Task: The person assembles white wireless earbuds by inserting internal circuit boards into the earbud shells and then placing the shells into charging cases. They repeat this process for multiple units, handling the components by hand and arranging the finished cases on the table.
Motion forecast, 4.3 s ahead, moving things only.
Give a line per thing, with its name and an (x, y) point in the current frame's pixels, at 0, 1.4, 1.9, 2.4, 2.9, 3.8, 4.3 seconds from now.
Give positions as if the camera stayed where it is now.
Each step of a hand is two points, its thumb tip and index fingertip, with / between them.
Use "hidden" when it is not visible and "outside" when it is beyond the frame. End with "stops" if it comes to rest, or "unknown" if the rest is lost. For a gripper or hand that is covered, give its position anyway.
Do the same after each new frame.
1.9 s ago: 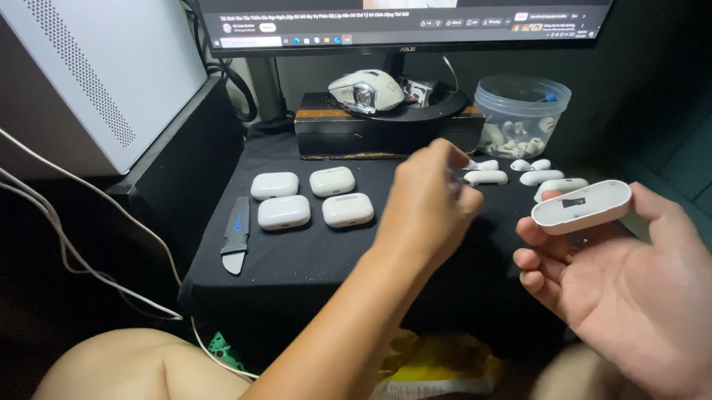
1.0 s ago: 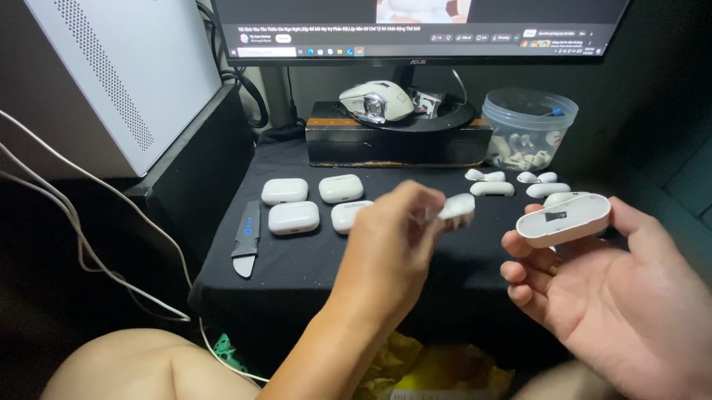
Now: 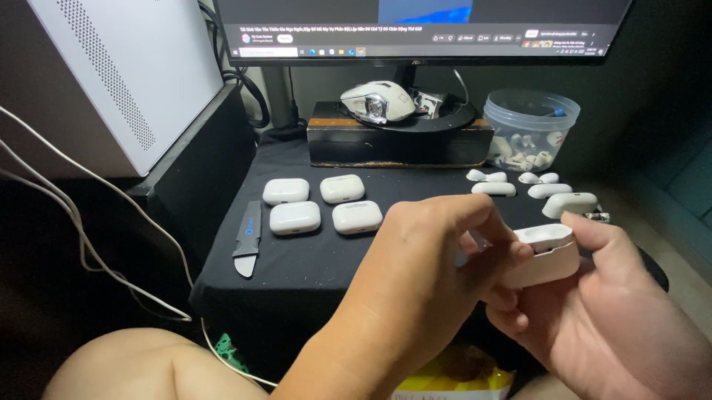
white charging case shell: (541, 264) (577, 245) (562, 245) (529, 243) (518, 237) (522, 223) (518, 226)
white inner case insert: (534, 237) (567, 220) (550, 219) (519, 219) (510, 212) hidden hidden
small metal hinge: hidden hidden hidden (469, 192) (496, 196) (510, 197) (500, 200)
left hand: (516, 253)/(507, 264) (459, 237)/(463, 247) (449, 199)/(450, 203) (464, 170)/(465, 168) (495, 178)/(485, 177) (513, 173)/(505, 177) (496, 178)/(490, 182)
right hand: (564, 214)/(504, 234) (606, 194)/(544, 213) (581, 195)/(532, 217) (550, 197)/(478, 216) (534, 188)/(469, 205) (526, 171)/(486, 186) (526, 173)/(476, 197)

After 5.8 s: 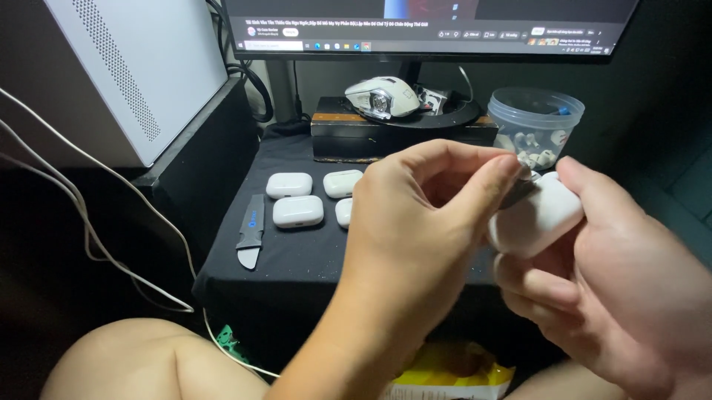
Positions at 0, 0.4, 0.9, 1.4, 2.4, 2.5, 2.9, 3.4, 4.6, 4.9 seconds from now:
white charging case shell: (537, 218) (539, 229) (551, 231) (560, 235) (503, 196) (515, 191) (509, 186) (529, 196) (553, 227) (559, 223)
small metal hinge: (520, 188) (513, 207) (528, 207) (529, 218) (487, 181) (493, 187) (483, 189) (516, 166) (573, 199) (569, 187)
white earbud: (498, 175) (498, 175) (498, 175) hidden hidden hidden hidden hidden hidden (488, 214)
white charging case lid: (500, 186) (500, 186) hidden hidden hidden hidden hidden hidden (510, 194) (491, 233)
left hand: (517, 164)/(523, 169) (498, 182)/(502, 188) (520, 205)/(527, 200) (506, 166)/(518, 175) (467, 180)/(473, 174) (473, 182)/(479, 173) (465, 187)/(472, 187) (546, 207)/(491, 154) (506, 192)/(501, 196) (486, 228)/(471, 232)
right hand: (547, 160)/(508, 203) (568, 154)/(479, 213) (579, 171)/(526, 206) (559, 160)/(509, 225) (519, 194)/(491, 185) (526, 184)/(494, 180) (520, 172)/(481, 196) (575, 154)/(518, 201) (573, 209)/(532, 227) (582, 200)/(539, 212)

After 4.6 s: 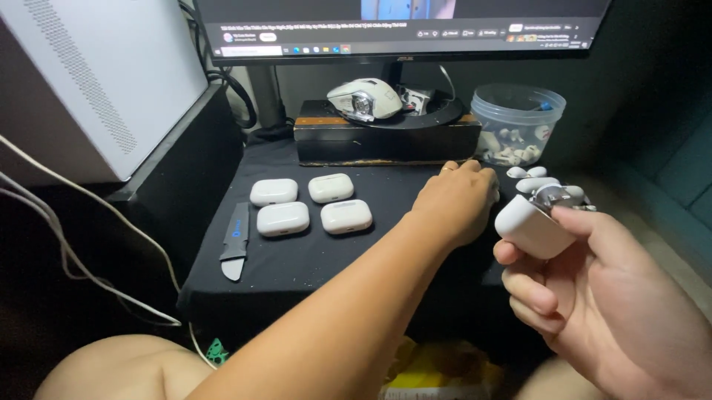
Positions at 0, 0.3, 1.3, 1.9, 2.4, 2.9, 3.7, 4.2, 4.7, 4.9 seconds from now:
white charging case shell: (534, 227) (539, 222) (523, 231) (504, 246) (499, 247) (494, 250) (473, 256) (502, 230) (502, 239) (486, 242)
white inner case insert: hidden hidden (522, 217) (511, 229) (500, 239) (498, 244) hidden hidden hidden hidden
small metal hinge: (552, 198) (547, 186) (533, 201) (501, 212) (506, 210) (503, 208) (477, 218) (489, 216) (500, 214) (500, 215)
white earbud: hidden hidden (440, 211) (466, 225) (459, 232) (458, 229) (447, 229) (485, 203) (479, 216) (476, 216)
white earbud: hidden (472, 214) (476, 193) (508, 227) (470, 210) (493, 230) (495, 243) (533, 217) (525, 214) (524, 212)
white charging case lid: (493, 193) (473, 235) (438, 250) (438, 250) (438, 250) (438, 250) (445, 247) (448, 246) (457, 181) (480, 206)
left hand: (489, 191)/(485, 195) (470, 229)/(456, 233) (464, 213)/(452, 170) (476, 238)/(476, 192) (482, 243)/(463, 220) (479, 235)/(485, 221) (466, 238)/(462, 202) (454, 253)/(456, 233) (450, 196)/(444, 179) (477, 214)/(466, 193)
right hand: (552, 208)/(513, 227) (561, 198)/(519, 211) (545, 209)/(495, 211) (535, 198)/(450, 237) (509, 200)/(443, 223) (499, 195)/(455, 203) (484, 229)/(455, 239) (511, 224)/(489, 216) (494, 233)/(489, 207) (486, 241)/(485, 202)

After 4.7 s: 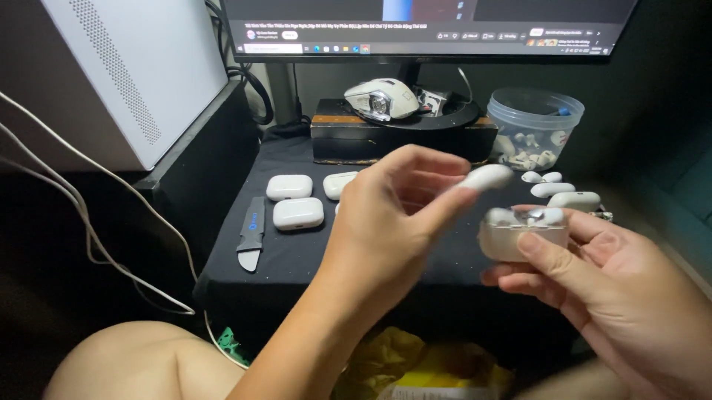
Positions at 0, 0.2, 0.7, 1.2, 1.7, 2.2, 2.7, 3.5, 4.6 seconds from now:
white charging case shell: (523, 240) (506, 243) (513, 247) (513, 240) (542, 226) (544, 220) (531, 215) (510, 206) (426, 203)
small metal hinge: (522, 216) (521, 216) (519, 218) (517, 208) (510, 195) (508, 188) (508, 195) (502, 188) hidden
white earbud: (500, 217) (496, 217) (489, 218) (481, 219) hidden hidden hidden hidden hidden
white earbud: (547, 217) (546, 215) (542, 210) (539, 205) hidden hidden hidden hidden hidden
white charging case lid: (485, 179) (510, 203) (515, 204) (494, 166) (502, 211) (504, 208) (496, 214) (487, 204) (423, 190)
left hand: (475, 195)/(469, 178) (504, 212)/(492, 192) (503, 213)/(491, 206) (477, 181)/(476, 174) (517, 206)/(490, 178) (510, 200)/(487, 166) (482, 193)/(481, 169) (520, 207)/(487, 169) (404, 237)/(404, 251)
right hand: (516, 234)/(509, 208) (507, 242)/(506, 204) (514, 240)/(506, 194) (513, 237)/(514, 183) (489, 227)/(532, 203) (492, 228)/(534, 195) (499, 237)/(524, 202) (545, 211)/(533, 183) (431, 193)/(433, 191)

